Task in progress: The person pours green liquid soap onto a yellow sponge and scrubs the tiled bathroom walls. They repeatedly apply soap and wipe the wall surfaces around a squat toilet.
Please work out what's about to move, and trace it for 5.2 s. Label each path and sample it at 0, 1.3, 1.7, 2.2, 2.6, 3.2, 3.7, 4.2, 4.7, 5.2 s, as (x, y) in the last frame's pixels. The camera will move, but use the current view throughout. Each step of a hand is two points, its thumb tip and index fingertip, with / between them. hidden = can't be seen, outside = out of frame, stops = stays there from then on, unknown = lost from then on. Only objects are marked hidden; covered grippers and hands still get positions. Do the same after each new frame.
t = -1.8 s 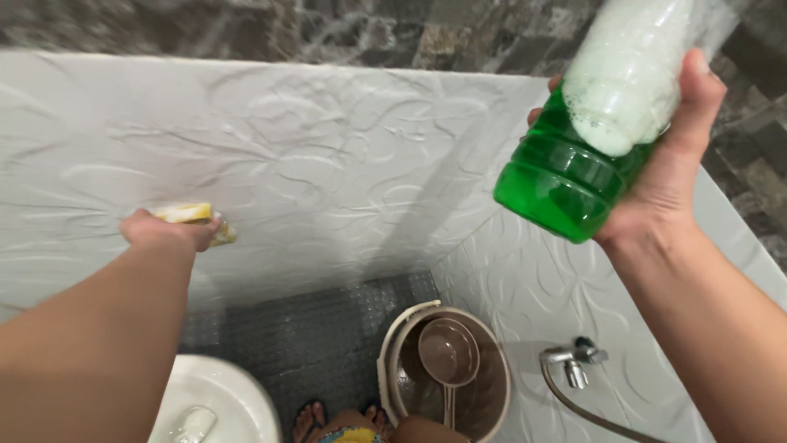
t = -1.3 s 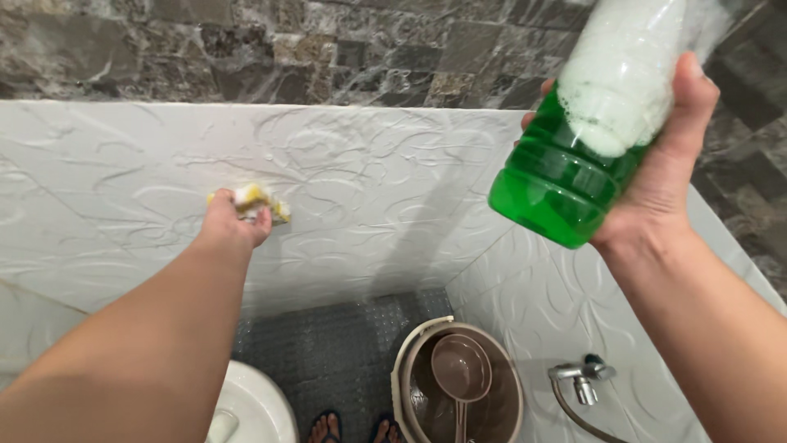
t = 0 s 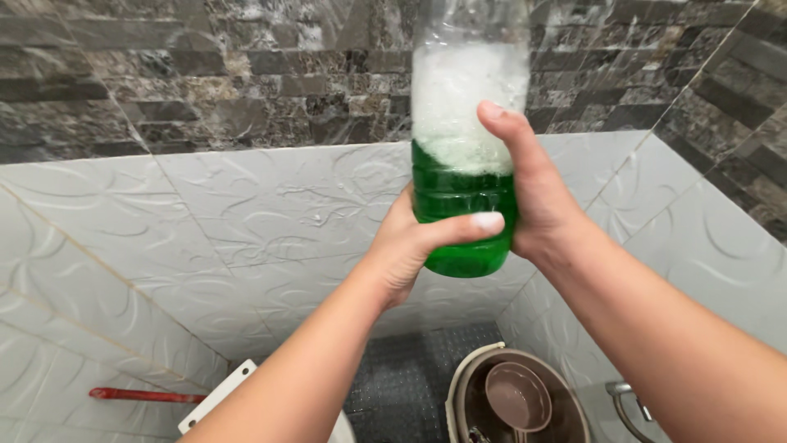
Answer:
bottle of green liquid soap: (469, 117) (373, 147) (258, 174) (143, 202) (164, 194) (194, 185) (162, 208) (147, 232) (121, 244) (99, 255)
yellow sponge: hidden (474, 171) (459, 213) (406, 177) (435, 175) (364, 190) (359, 177) (344, 183) (377, 193) (367, 215)
left hand: (487, 219)/(474, 173) (381, 221)/(400, 203) (268, 225)/(300, 211) (158, 253)/(203, 234) (176, 243)/(215, 230) (201, 228)/(233, 220) (173, 253)/(208, 243) (154, 271)/(191, 260) (131, 286)/(174, 269) (133, 281)/(186, 257)
right hand: (495, 105)/(450, 119) (477, 171)/(459, 167) (460, 206)/(454, 209) (416, 167)/(407, 170) (454, 164)/(440, 163) (371, 183)/(371, 184) (340, 198)/(356, 181) (335, 230)/(345, 185) (356, 252)/(361, 193) (370, 253)/(360, 217)

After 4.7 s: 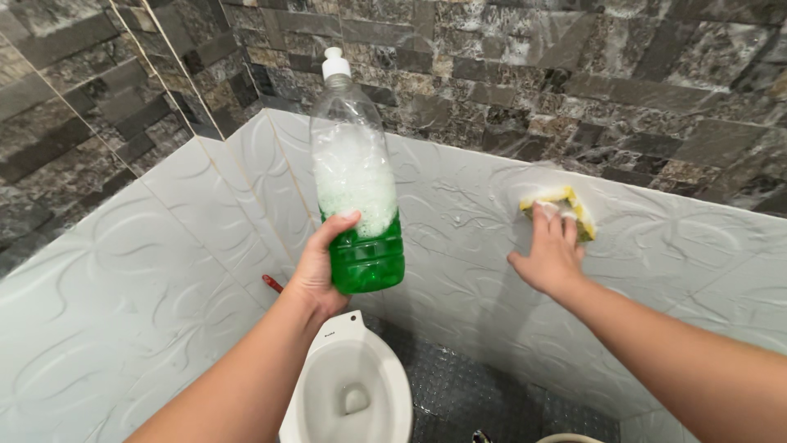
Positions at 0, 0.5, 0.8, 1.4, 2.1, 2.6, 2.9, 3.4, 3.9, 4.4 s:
bottle of green liquid soap: (354, 182) (343, 185) (367, 174) (380, 162) (375, 168) (379, 164) (383, 165) (363, 167) stops
yellow sponge: (558, 210) (537, 228) (541, 232) (520, 230) (548, 230) (579, 242) (569, 214) (624, 227) (578, 210) (590, 243)
left hand: (352, 214)/(375, 213) (358, 211)/(387, 207) (385, 210)/(409, 206) (399, 221)/(409, 204) (395, 224)/(401, 204) (401, 220)/(407, 202) (403, 221)/(409, 201) (387, 221)/(393, 202) stops
right hand: (512, 259)/(540, 205) (524, 266)/(527, 228) (526, 274)/(530, 229) (501, 266)/(516, 226) (528, 267)/(549, 225) (560, 275)/(591, 235) (545, 243)/(580, 212) (587, 220)/(648, 242) (578, 202)/(614, 222) (583, 233)/(623, 252)

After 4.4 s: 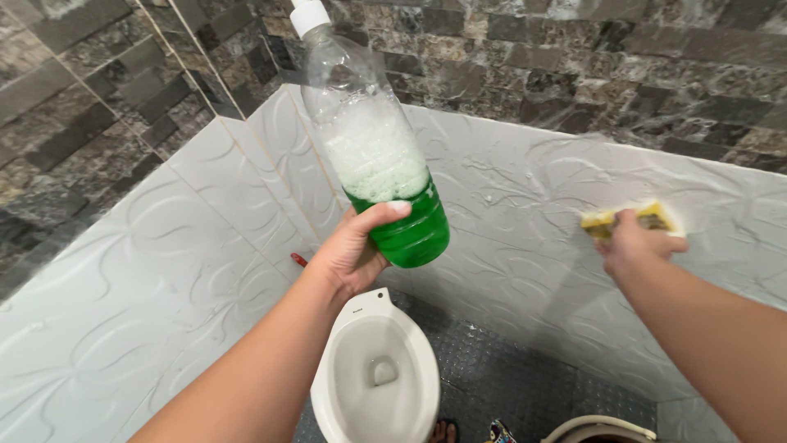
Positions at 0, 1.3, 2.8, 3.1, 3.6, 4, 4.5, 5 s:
bottle of green liquid soap: (374, 148) (406, 145) (473, 150) (466, 155) (443, 166) (406, 188) (405, 179) (415, 177)
yellow sponge: (628, 224) (730, 209) outside (777, 278) (638, 259) (690, 279) (595, 241) (669, 204)
left hand: (402, 208)/(407, 185) (431, 206)/(435, 182) (497, 221)/(493, 193) (491, 225)/(487, 199) (474, 231)/(467, 206) (442, 244)/(430, 218) (440, 238)/(432, 214) (450, 236)/(442, 211)
right hand: (620, 214)/(666, 234) (715, 207)/outside outside (780, 273)/outside (653, 257)/(642, 258) (697, 275)/(692, 276) (629, 256)/(610, 256) (676, 206)/(698, 215)

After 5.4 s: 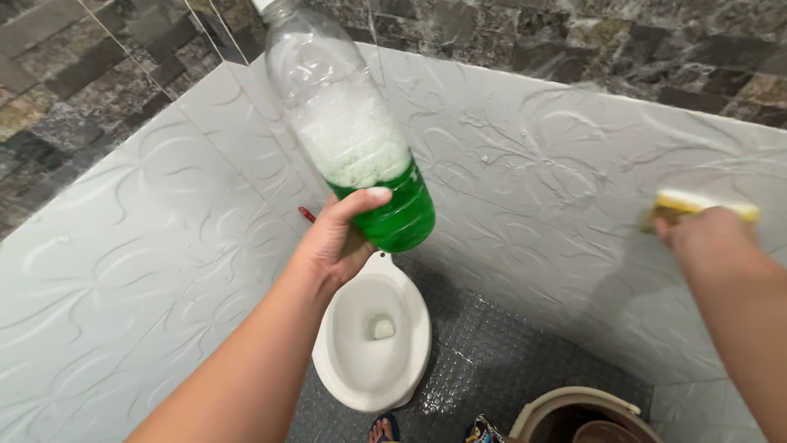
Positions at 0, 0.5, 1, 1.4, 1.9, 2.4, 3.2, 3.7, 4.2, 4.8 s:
bottle of green liquid soap: (350, 129) (352, 123) (415, 118) (493, 121) (531, 128) (507, 125) (411, 155) (385, 167) (370, 151) (341, 153)
yellow sponge: (698, 210) (628, 191) outside outside outside outside (680, 278) (586, 240) (629, 199) (638, 190)
left hand: (382, 195)/(388, 169) (383, 193)/(389, 163) (442, 197)/(448, 163) (516, 209)/(518, 172) (552, 219)/(551, 180) (527, 207)/(524, 172) (434, 214)/(437, 189) (409, 217)/(415, 196) (387, 200)/(400, 184) (354, 193)/(369, 182)
right hand: (726, 206)/(721, 205) (646, 195)/(666, 200) outside outside outside outside (701, 283)/(689, 281) (611, 253)/(603, 244) (644, 198)/(638, 196) (639, 189)/(648, 187)

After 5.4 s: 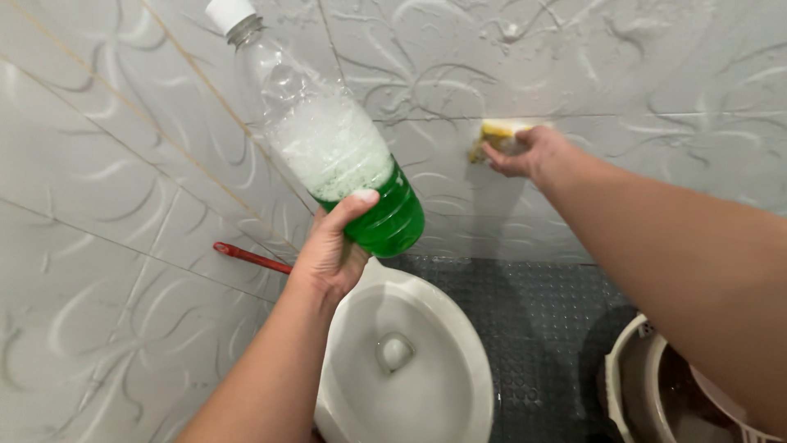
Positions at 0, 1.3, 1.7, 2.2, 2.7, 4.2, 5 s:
bottle of green liquid soap: (328, 141) (297, 153) (293, 154) (291, 155) (293, 156) (280, 169) (290, 172)
yellow sponge: (502, 137) (570, 136) (551, 157) (535, 153) (509, 166) (483, 99) (439, 104)
left hand: (368, 197)/(367, 171) (340, 212)/(343, 186) (341, 212)/(345, 188) (341, 210)/(348, 192) (336, 208)/(345, 191) (324, 224)/(330, 200) (327, 222)/(332, 201)
right hand: (528, 131)/(522, 141) (575, 139)/(576, 140) (555, 159)/(559, 157) (543, 154)/(540, 156) (517, 167)/(514, 167) (485, 101)/(506, 109) (437, 105)/(468, 120)

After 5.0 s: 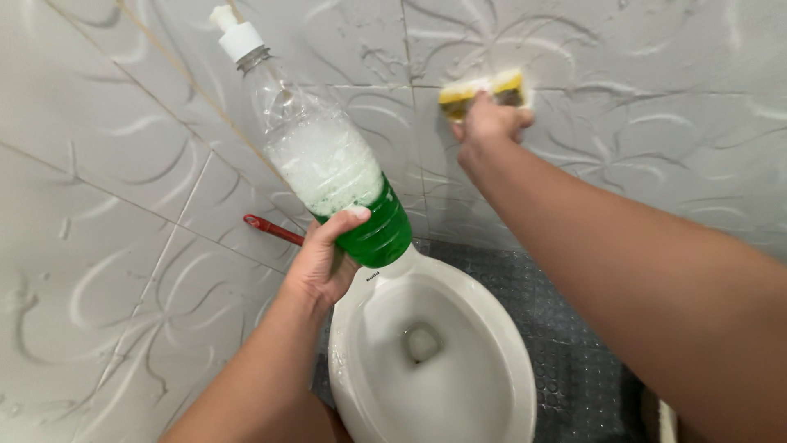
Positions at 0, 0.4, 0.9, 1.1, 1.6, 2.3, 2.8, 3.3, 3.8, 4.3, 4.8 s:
bottle of green liquid soap: (326, 160) (317, 152) (310, 156) (308, 158) (282, 165) (309, 161) (289, 172) (240, 195) (230, 206) (232, 203) (227, 209)
yellow sponge: (483, 94) (473, 131) (576, 104) (471, 107) (467, 154) (503, 150) (467, 139) (355, 93) (371, 99) (336, 115) (322, 105)
left hand: (361, 214)/(366, 191) (357, 211)/(364, 188) (353, 214)/(361, 190) (349, 216)/(355, 189) (318, 218)/(326, 188) (349, 218)/(356, 187) (335, 232)/(338, 198) (290, 251)/(293, 218) (277, 259)/(282, 225) (278, 256)/(280, 220) (276, 262)/(281, 227)
right hand: (482, 94)/(513, 111) (477, 129)/(483, 132) (561, 110)/(588, 111) (470, 116)/(499, 107) (487, 149)/(494, 148) (528, 152)/(530, 151) (474, 140)/(477, 137) (377, 77)/(389, 71) (377, 94)/(395, 91) (339, 133)/(340, 115) (320, 128)/(331, 110)

